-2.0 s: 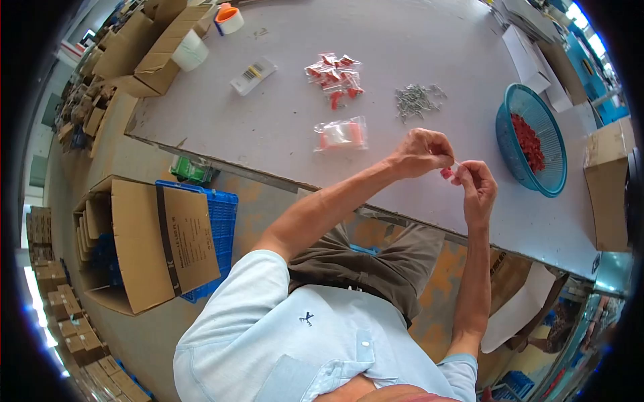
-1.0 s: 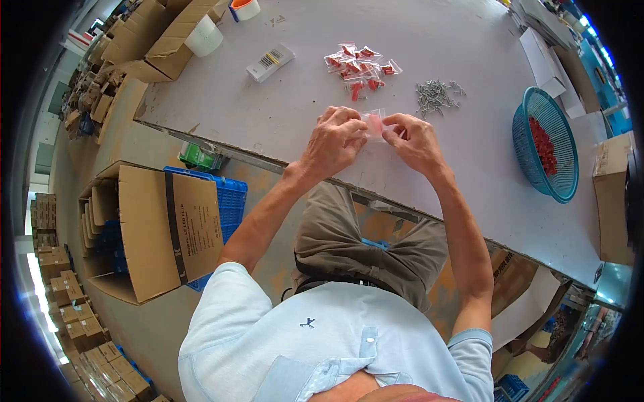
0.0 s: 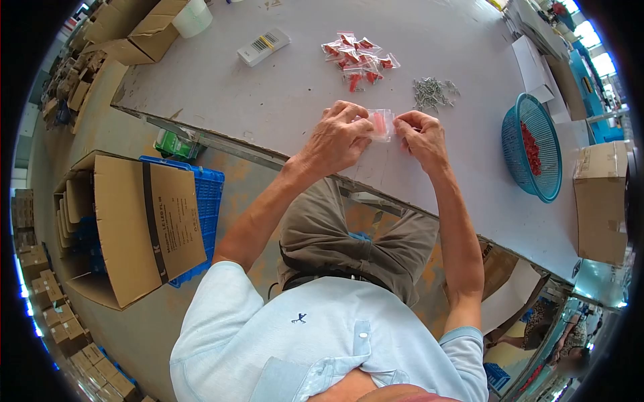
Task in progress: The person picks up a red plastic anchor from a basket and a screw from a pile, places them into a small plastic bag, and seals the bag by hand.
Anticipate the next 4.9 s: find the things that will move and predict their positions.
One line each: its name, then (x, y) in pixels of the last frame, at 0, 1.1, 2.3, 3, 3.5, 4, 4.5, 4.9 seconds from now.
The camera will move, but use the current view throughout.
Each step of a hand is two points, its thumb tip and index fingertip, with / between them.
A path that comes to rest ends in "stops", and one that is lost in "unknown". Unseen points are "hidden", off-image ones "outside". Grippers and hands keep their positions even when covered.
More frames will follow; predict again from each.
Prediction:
small clear zip bag: hidden (461, 161) (460, 164) (452, 154) (440, 151) (442, 147) (442, 146) (441, 140)
left hand: (366, 140)/(370, 129) (455, 163)/(455, 162) (460, 176)/(455, 173) (444, 152)/(442, 151) (434, 149)/(434, 145) (434, 144)/(433, 141) (434, 144)/(433, 141) (433, 139)/(432, 136)
right hand: (398, 121)/(395, 124) (466, 167)/(465, 164) (465, 170)/(459, 170) (452, 160)/(453, 162) (442, 121)/(438, 107) (427, 102)/(419, 95) (428, 99)/(429, 98) (436, 96)/(437, 96)

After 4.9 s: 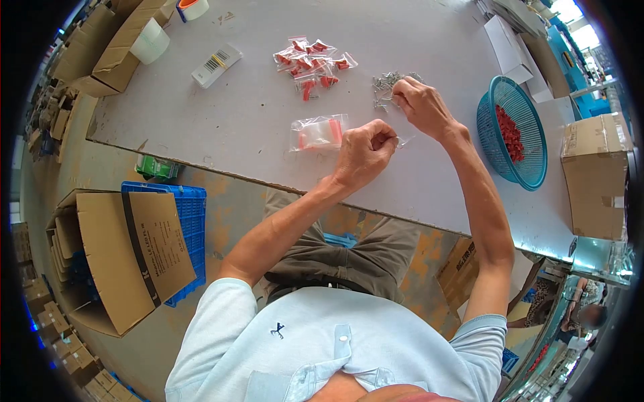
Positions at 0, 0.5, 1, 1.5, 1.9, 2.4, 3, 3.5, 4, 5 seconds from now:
small clear zip bag: (404, 141) (402, 138) (414, 142) (414, 144) (425, 151) (443, 140) (444, 140) (443, 143) (447, 150) (449, 153)
small silver screw: hidden (419, 131) (412, 145) (413, 144) hidden hidden hidden hidden hidden hidden
red plastic anchor: hidden hidden hidden hidden hidden hidden hidden (474, 152) (449, 150) (448, 153)
left hand: (395, 141)/(394, 138) (396, 136)/(394, 134) (407, 140)/(405, 138) (408, 141)/(405, 139) (427, 150)/(422, 150) (440, 136)/(437, 136) (442, 140)/(439, 140) (437, 141)/(437, 140) (444, 148)/(443, 146) (443, 150)/(445, 149)
right hand: (397, 93)/(398, 92) (424, 134)/(419, 128) (418, 147)/(423, 139) (426, 136)/(417, 133) (430, 147)/(434, 144) (509, 139)/(512, 131) (493, 150)/(495, 146) (476, 159)/(478, 155) (451, 149)/(453, 149) (491, 153)/(494, 150)

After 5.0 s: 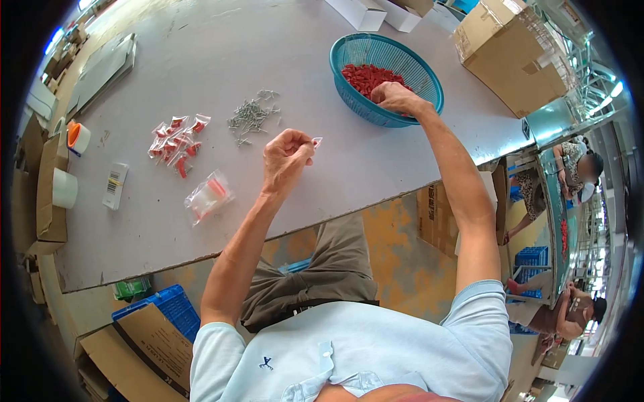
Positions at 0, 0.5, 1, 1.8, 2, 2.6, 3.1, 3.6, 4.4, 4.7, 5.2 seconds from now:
small clear zip bag: (316, 143) (316, 143) (311, 140) (309, 141) (312, 143) (318, 148) (316, 149) (315, 154) (320, 157) (316, 157) (323, 160)
red plastic anchor: hidden hidden (371, 79) (311, 138) hidden hidden hidden hidden hidden hidden hidden
left hand: (309, 145)/(311, 142) (309, 145)/(311, 142) (307, 142)/(307, 140) (306, 140)/(306, 138) (311, 144)/(311, 141) (312, 150)/(312, 147) (310, 148)/(309, 145) (308, 150)/(306, 146) (315, 153)/(314, 144) (312, 147)/(313, 144) (319, 155)/(319, 154)
right hand: (370, 111)/(375, 105) (365, 100)/(370, 95) (373, 80)/(372, 77) (313, 139)/(315, 134) (313, 138)/(313, 135) (317, 149)/(317, 148) (318, 150)/(321, 154) (318, 151)/(322, 154) (329, 148)/(330, 153) (327, 153)/(326, 149) (331, 151)/(328, 155)

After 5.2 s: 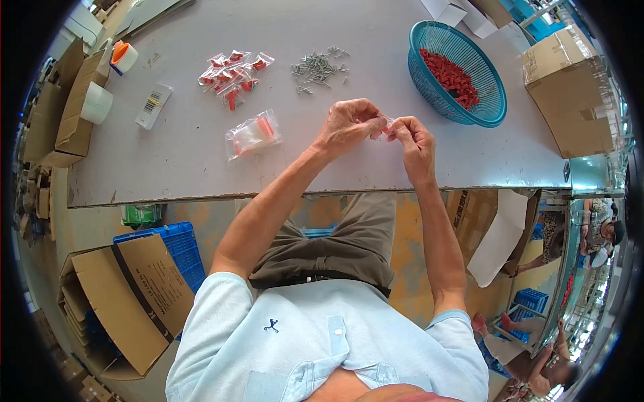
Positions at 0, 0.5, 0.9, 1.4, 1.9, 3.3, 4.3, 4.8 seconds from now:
small clear zip bag: (385, 129) (381, 130) (381, 132) (379, 137) (209, 68) (203, 94) stops
small clear zip bag: hidden hidden hidden hidden hidden hidden (276, 124) (295, 108)
left hand: (382, 122)/(382, 121) (385, 123)/(384, 120) (380, 125)/(380, 120) (376, 124)/(375, 122) (206, 76)/(202, 68) (253, 148)/(252, 139) (257, 149)/(255, 131) (253, 141)/(253, 123)
right hand: (395, 122)/(390, 126) (393, 122)/(388, 123) (388, 128)/(385, 127) (387, 125)/(383, 123) (318, 124)/(315, 123) (275, 122)/(277, 126) (277, 118)/(278, 121) (300, 112)/(304, 109)

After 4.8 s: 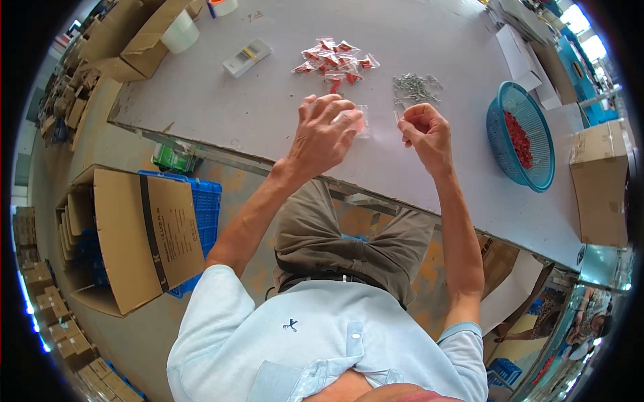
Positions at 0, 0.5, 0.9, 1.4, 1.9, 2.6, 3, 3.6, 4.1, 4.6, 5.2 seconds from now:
small clear zip bag: (399, 117) (436, 141) (443, 154) (436, 142) (441, 148) (434, 146) (419, 137) (416, 137) (413, 127) (420, 120) (422, 126)
small silver screw: hidden hidden hidden hidden hidden hidden hidden hidden (428, 108) (422, 131) (422, 128)
left hand: (352, 130)/(361, 113) (426, 144)/(427, 141) (441, 155)/(441, 152) (436, 154)/(431, 153) (441, 161)/(437, 160) (428, 146)/(427, 143) (411, 138)/(411, 135) (408, 136)/(409, 132) (406, 127)/(405, 125) (415, 122)/(415, 119) (417, 128)/(417, 125)
right hand: (401, 122)/(406, 120) (442, 141)/(448, 132) (447, 153)/(445, 154) (444, 154)/(445, 155) (448, 155)/(442, 157) (435, 154)/(437, 154) (424, 116)/(425, 106) (410, 104)/(413, 107) (428, 115)/(430, 118) (423, 131)/(422, 137) (427, 125)/(421, 131)

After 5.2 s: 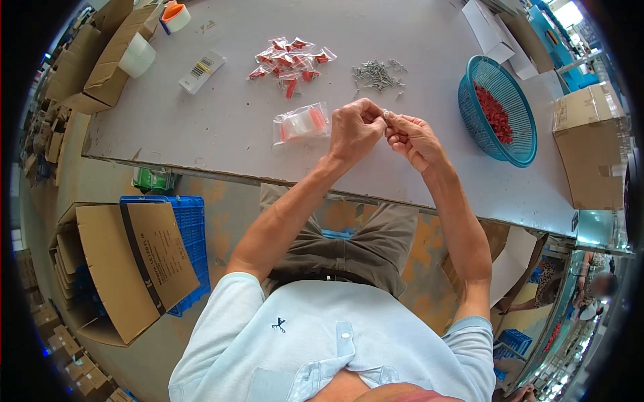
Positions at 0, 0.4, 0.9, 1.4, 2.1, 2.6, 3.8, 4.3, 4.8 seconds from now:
small clear zip bag: (385, 116) (386, 114) (390, 122) (390, 126) (411, 114) (409, 115) (420, 122) (418, 130) (416, 126)
red plastic anchor: hidden hidden hidden hidden hidden (498, 99) (420, 126) (417, 131) (416, 126)
left hand: (380, 118)/(380, 115) (381, 117)/(380, 115) (386, 120)/(386, 119) (390, 121)/(387, 120) (404, 110)/(403, 113) (405, 114)/(404, 115) (417, 131)/(416, 130) (411, 129)/(412, 127) (410, 126)/(409, 124)
right hand: (391, 114)/(385, 121) (390, 118)/(386, 119) (393, 116)/(393, 116) (395, 122)/(393, 118) (482, 128)/(484, 119) (502, 99)/(499, 97) (419, 132)/(421, 131) (482, 113)/(482, 109) (493, 103)/(493, 104)

